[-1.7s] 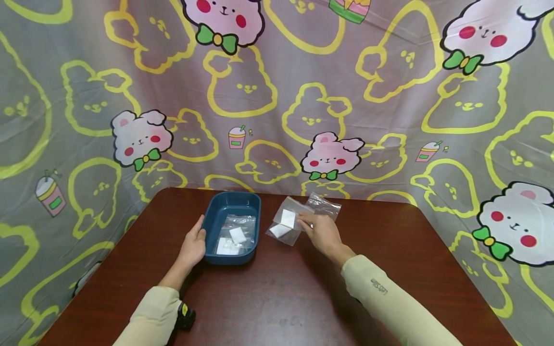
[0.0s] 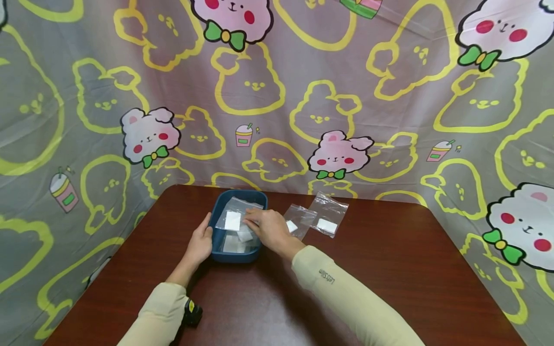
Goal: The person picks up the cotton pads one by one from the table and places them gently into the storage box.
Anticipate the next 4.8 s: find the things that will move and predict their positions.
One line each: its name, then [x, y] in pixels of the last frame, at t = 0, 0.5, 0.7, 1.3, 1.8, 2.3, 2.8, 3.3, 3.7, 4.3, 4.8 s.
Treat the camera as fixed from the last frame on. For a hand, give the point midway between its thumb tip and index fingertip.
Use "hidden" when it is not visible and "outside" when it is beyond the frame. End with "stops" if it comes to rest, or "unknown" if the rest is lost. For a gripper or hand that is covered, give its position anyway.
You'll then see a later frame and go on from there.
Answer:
cotton pad in clear zip bag: [237, 216] [239, 232] stops
right hand: [241, 221] [242, 222] [242, 223] [262, 225] [303, 231] [329, 227] [332, 222] [333, 223] [333, 226] [335, 230] [336, 231]

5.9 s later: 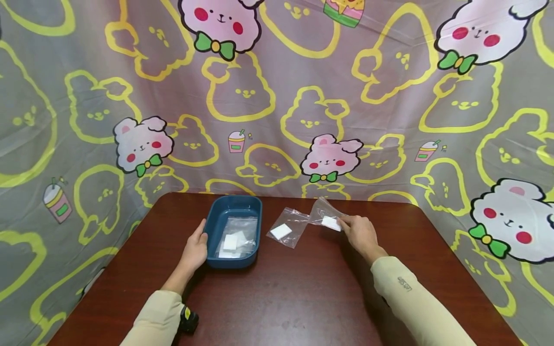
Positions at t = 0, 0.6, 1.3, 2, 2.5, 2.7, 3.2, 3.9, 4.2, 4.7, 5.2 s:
cotton pad in clear zip bag: [328, 215] [327, 204] [315, 204] [273, 208] [240, 209] [234, 210] [230, 213] [229, 221] [238, 232] stops
right hand: [337, 222] [340, 208] [329, 207] [286, 210] [253, 210] [247, 209] [243, 211] [241, 220] [242, 222] [249, 224] [271, 226]

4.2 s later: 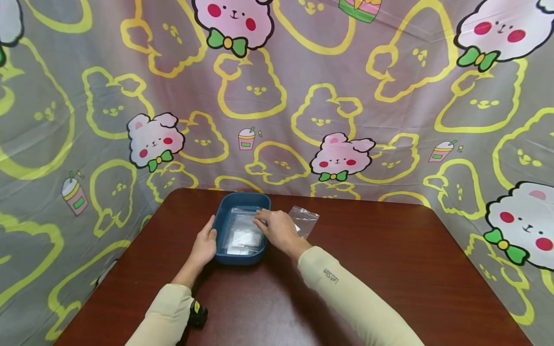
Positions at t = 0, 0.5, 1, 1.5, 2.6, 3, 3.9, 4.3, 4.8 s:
cotton pad in clear zip bag: [302, 221] [302, 221] [302, 221] [297, 221] [302, 218] [303, 221] [304, 226] [306, 227] [312, 227]
right hand: [251, 220] [258, 221] [279, 224] [290, 224] [300, 224] [299, 225] stops

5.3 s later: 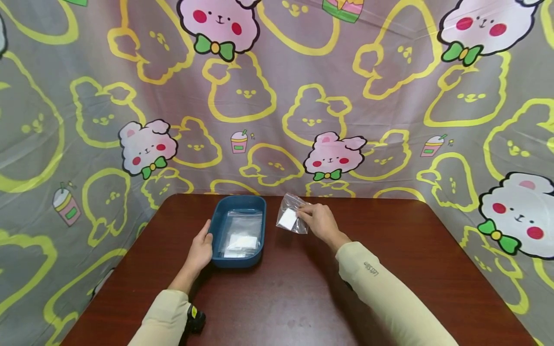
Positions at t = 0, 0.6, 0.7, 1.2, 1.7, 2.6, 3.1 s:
cotton pad in clear zip bag: [293, 214] [286, 206] [284, 205] [266, 210] [243, 215] [237, 222] [238, 234]
right hand: [296, 213] [289, 204] [287, 203] [268, 208] [246, 213] [239, 219] [240, 221]

